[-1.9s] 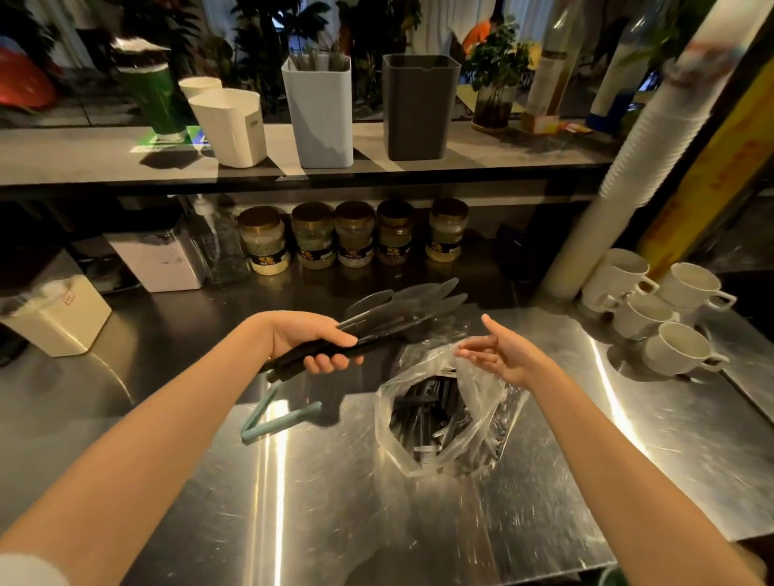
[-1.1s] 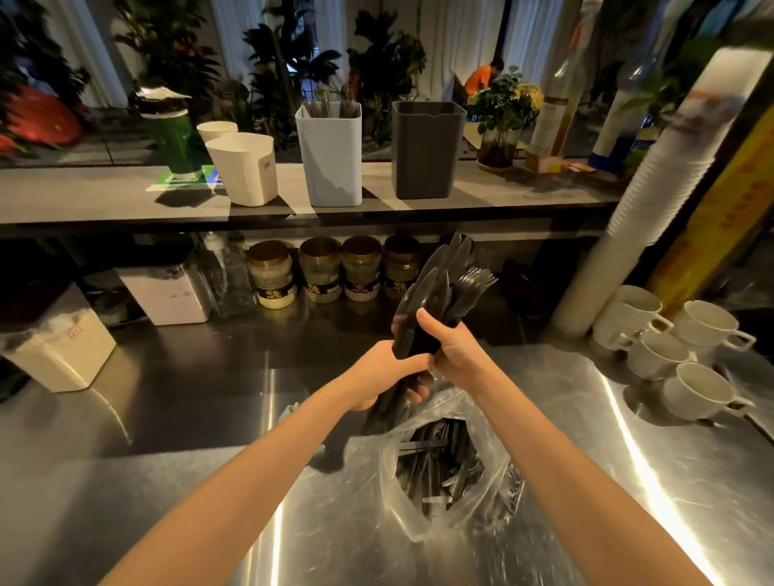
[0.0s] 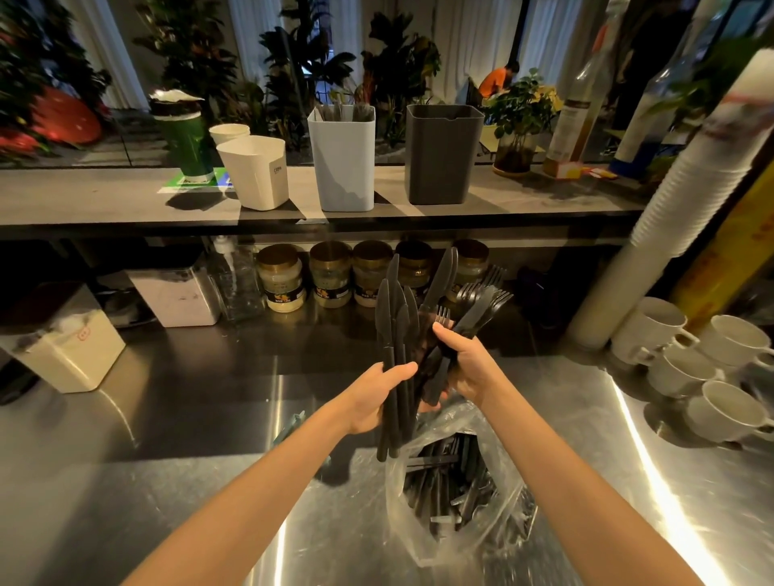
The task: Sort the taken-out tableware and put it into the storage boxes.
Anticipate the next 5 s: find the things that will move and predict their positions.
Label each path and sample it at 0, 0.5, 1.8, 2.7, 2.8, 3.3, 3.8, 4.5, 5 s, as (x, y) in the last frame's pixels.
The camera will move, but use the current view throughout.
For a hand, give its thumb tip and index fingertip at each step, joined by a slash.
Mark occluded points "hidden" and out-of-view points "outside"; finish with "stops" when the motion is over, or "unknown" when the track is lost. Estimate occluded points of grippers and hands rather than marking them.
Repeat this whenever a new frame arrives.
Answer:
bunch of black plastic knives: (395, 350) (382, 342) (368, 304) (382, 303) (371, 298) (344, 269) (385, 299) (409, 317) (395, 311)
bunch of black plastic forks: (453, 338) (445, 340) (435, 355) (434, 357) (439, 357) (428, 376) (414, 376) (439, 297) (459, 266)
left hand: (416, 366)/(431, 369) (408, 352)/(411, 352) (383, 303)/(387, 312) (413, 320)/(404, 326) (401, 309)/(396, 313) (372, 269)/(373, 271) (417, 295)/(411, 297) (426, 355)/(413, 352) (410, 349)/(401, 348)
right hand: (431, 327)/(416, 323) (419, 329)/(414, 326) (408, 342)/(413, 355) (414, 335)/(401, 354) (422, 337)/(414, 353) (416, 332)/(411, 357) (415, 338)/(397, 338) (421, 268)/(403, 280) (426, 239)/(419, 245)

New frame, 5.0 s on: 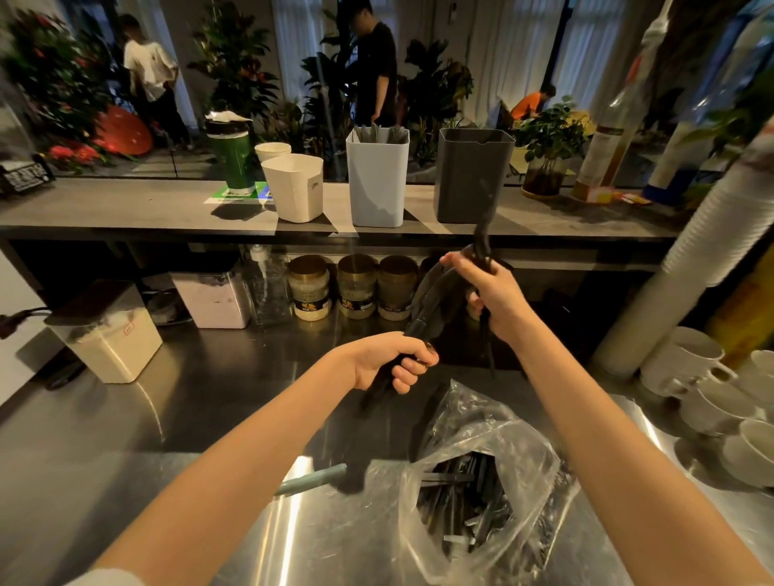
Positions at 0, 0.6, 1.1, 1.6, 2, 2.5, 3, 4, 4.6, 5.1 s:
bunch of black plastic knives: (420, 324) (409, 329) (405, 321) (398, 299) (388, 246) (374, 145) (388, 62) (383, 127) hidden hidden
bunch of black plastic forks: (484, 284) (469, 279) (450, 315) (441, 288) (423, 225) (420, 116) (422, 19) (417, 120) (469, 112) (469, 247)
left hand: (432, 361)/(424, 360) (430, 349)/(425, 350) (427, 338)/(421, 343) (414, 338)/(407, 337) (403, 272)/(404, 258) (385, 162)/(386, 142) (396, 76)/(396, 60) (387, 131)/(369, 125) (397, 159)/(407, 174) (439, 242)/(460, 260)
right hand: (453, 256)/(445, 261) (441, 274)/(439, 263) (433, 284)/(415, 303) (407, 275)/(384, 285) (390, 223)/(378, 236) (380, 122)/(384, 125) (387, 32)/(393, 26) (384, 120)/(396, 125) (455, 92)/(446, 96) (450, 237)/(439, 236)

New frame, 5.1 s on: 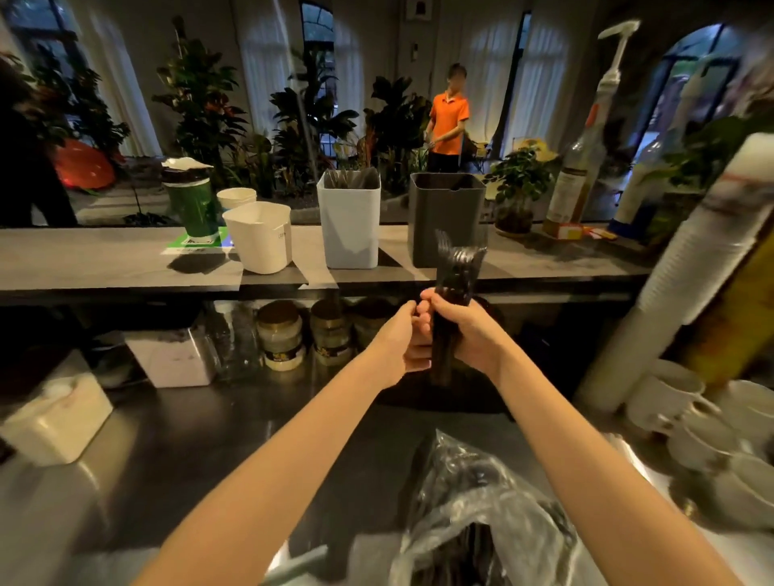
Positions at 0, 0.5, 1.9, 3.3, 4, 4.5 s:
bunch of black plastic forks: (450, 308) (451, 379) (447, 323) (447, 121) (445, 182) hidden
left hand: (418, 301)/(441, 320) (444, 311)/(461, 323) (461, 308)/(444, 310) (458, 108)/(451, 100) (430, 161)/(425, 164) (453, 302)/(451, 321)
right hand: (429, 297)/(418, 297) (431, 386)/(419, 396) (442, 344)/(454, 326) (442, 139)/(436, 118) (452, 166)/(454, 161) (463, 325)/(457, 328)

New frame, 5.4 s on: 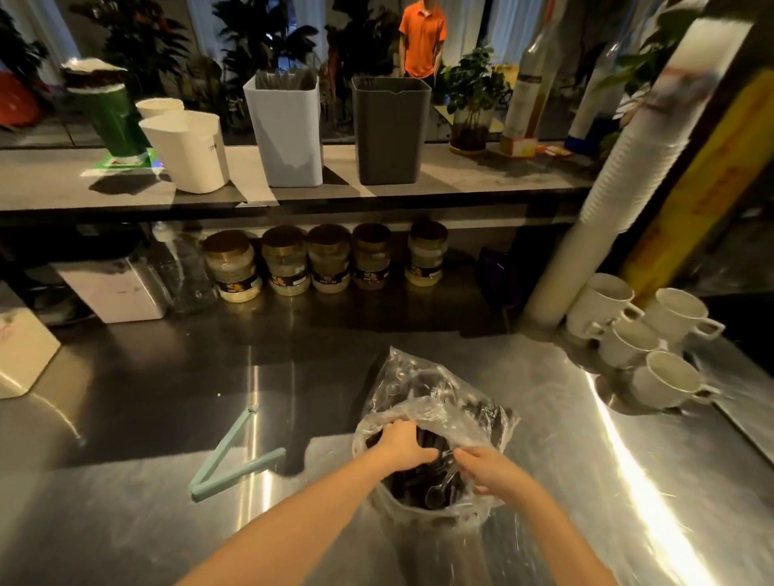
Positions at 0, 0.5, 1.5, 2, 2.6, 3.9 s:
clear plastic bag of cutlery: (433, 441) (437, 442) (435, 449) (443, 454) (434, 456) (415, 470)
bunch of black plastic knives: hidden hidden hidden hidden (405, 475) (330, 414)
bunch of black plastic forks: hidden hidden hidden hidden (410, 475) (343, 414)
small clear plastic spoons: hidden hidden hidden (409, 467) (387, 480) (317, 421)
left hand: (440, 452)/(416, 434) (450, 480)/(419, 421) (444, 485)/(419, 464) (439, 468)/(429, 465) (422, 484)/(418, 485) (297, 456)/(294, 449)
right hand: (453, 450)/(448, 457) (471, 475)/(457, 472) (462, 474)/(450, 467) (466, 468)/(451, 466) (454, 452)/(441, 448) (436, 379)/(427, 441)

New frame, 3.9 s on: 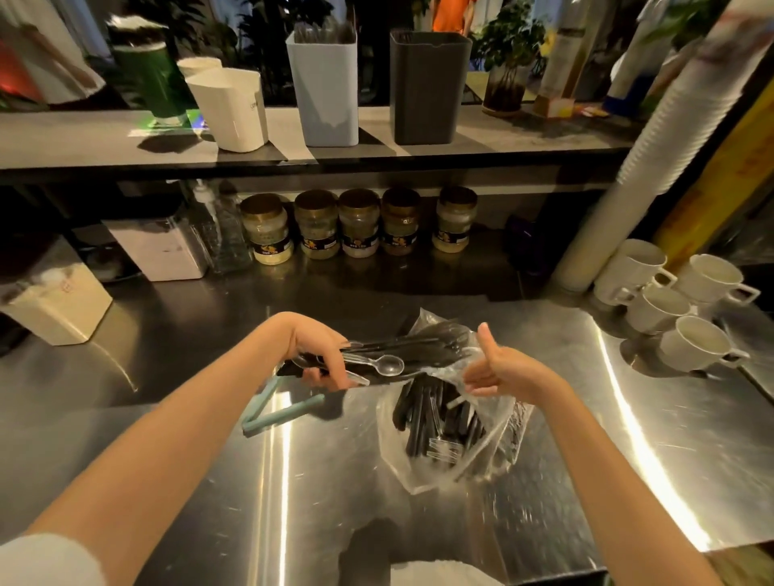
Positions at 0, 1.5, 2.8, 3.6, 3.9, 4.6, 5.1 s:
bunch of black plastic knives: (375, 355) (454, 350) (398, 377) (402, 360) (403, 360) (418, 360) (421, 354)
bunch of black plastic forks: (387, 355) (465, 346) (403, 367) (406, 353) (409, 354) (430, 354) (430, 348)
small clear plastic spoons: (363, 361) (412, 370) (358, 370) (369, 366) (375, 365) (395, 359) (396, 354)
left hand: (346, 389)/(342, 385) (440, 351)/(454, 368) (347, 384)/(339, 393) (363, 352)/(379, 341) (365, 352)/(369, 343) (409, 357)/(403, 355) (401, 357)/(409, 345)
right hand: (472, 328)/(460, 387) (460, 322)/(457, 328) (375, 365)/(386, 358) (381, 363)/(384, 354) (383, 363)/(387, 353) (401, 353)/(403, 345) (404, 340)/(415, 334)

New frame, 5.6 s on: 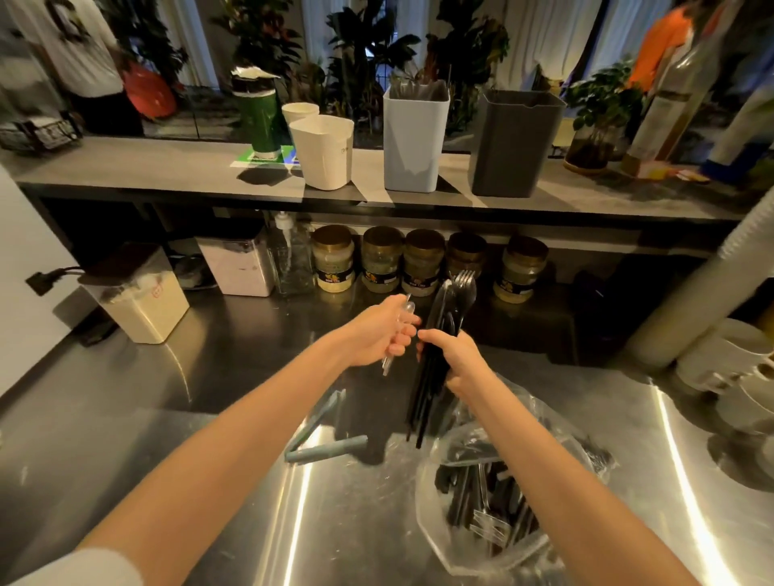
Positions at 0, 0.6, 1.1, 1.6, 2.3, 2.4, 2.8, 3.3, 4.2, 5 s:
bunch of black plastic knives: (432, 356) (348, 181) (363, 189) (402, 293) (430, 399) (429, 404) (426, 399) (425, 400) (411, 393) (352, 329)
bunch of black plastic forks: (444, 350) (358, 177) (373, 188) (419, 293) (461, 396) (460, 396) (458, 395) (462, 391) (456, 395) (383, 436)
small clear plastic spoons: (398, 335) (301, 94) hidden hidden hidden hidden hidden hidden hidden hidden
left hand: (405, 295)/(421, 324) (302, 71)/(313, 80) (328, 104)/(325, 93) (410, 286)/(408, 288) (430, 375)/(441, 372) (438, 389)/(443, 375) (422, 383)/(429, 373) (449, 398)/(436, 371) (420, 392)/(424, 394) (375, 334)/(374, 331)
right hand: (416, 337)/(419, 332) (330, 164)/(333, 169) (347, 173)/(348, 175) (392, 279)/(385, 284) (434, 379)/(430, 371) (433, 377)/(430, 371) (437, 369)/(424, 361) (435, 368)/(428, 363) (439, 371)/(436, 367) (377, 402)/(372, 404)

